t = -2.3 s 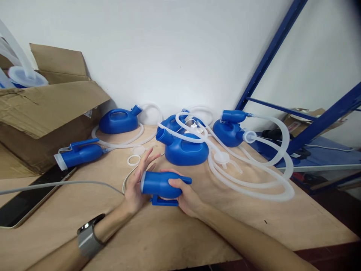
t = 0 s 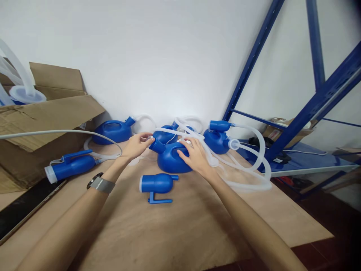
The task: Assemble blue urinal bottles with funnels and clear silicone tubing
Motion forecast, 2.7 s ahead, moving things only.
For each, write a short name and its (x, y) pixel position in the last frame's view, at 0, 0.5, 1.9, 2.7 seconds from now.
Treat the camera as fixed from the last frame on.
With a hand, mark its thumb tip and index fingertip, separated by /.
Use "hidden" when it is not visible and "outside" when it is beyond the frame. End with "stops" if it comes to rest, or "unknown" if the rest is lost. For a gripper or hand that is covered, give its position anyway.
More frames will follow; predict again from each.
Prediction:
white plastic cap with retaining ring: (134, 160) (132, 159) hidden (148, 155)
blue urinal bottle: (175, 159) (174, 162) (172, 166) (172, 168)
left hand: (156, 138)/(154, 136) (158, 145)/(156, 140) unknown
right hand: (179, 150)/(178, 142) (168, 146)/(170, 149) (164, 152)/(165, 153) (163, 153)/(163, 153)

